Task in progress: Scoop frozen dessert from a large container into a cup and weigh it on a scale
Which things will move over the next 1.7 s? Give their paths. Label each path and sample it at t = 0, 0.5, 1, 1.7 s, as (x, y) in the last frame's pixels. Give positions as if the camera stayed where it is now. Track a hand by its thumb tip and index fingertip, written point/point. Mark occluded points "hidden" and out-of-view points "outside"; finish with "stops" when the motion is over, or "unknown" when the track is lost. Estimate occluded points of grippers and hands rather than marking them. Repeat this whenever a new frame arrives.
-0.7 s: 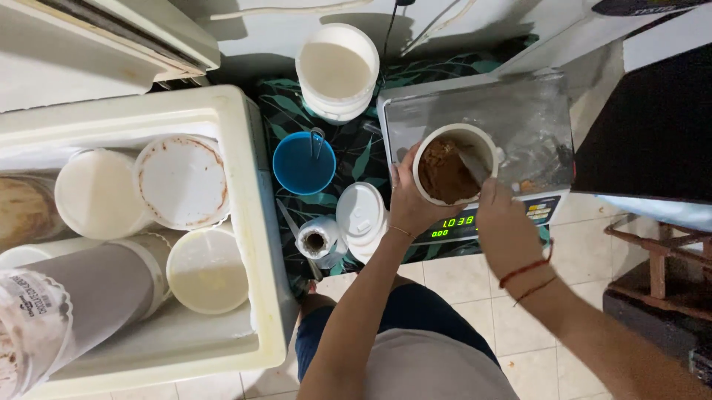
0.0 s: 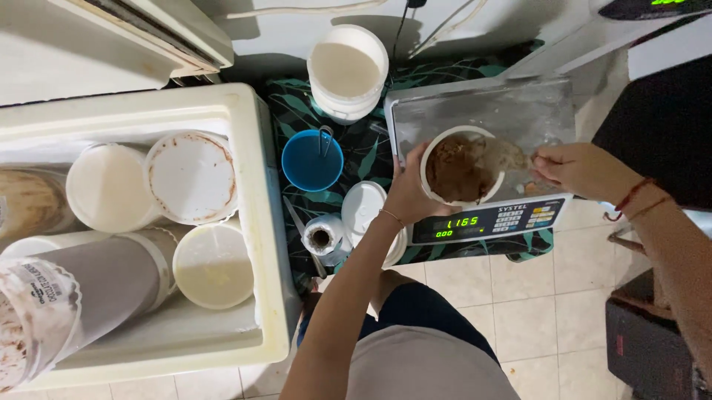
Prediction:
metal ice cream spatula: (514, 159) (491, 159) (484, 189) (513, 157)
right hand: (535, 163)/(546, 177) (503, 158)/(519, 174) (505, 190)/(522, 202) (527, 155)/(545, 169)

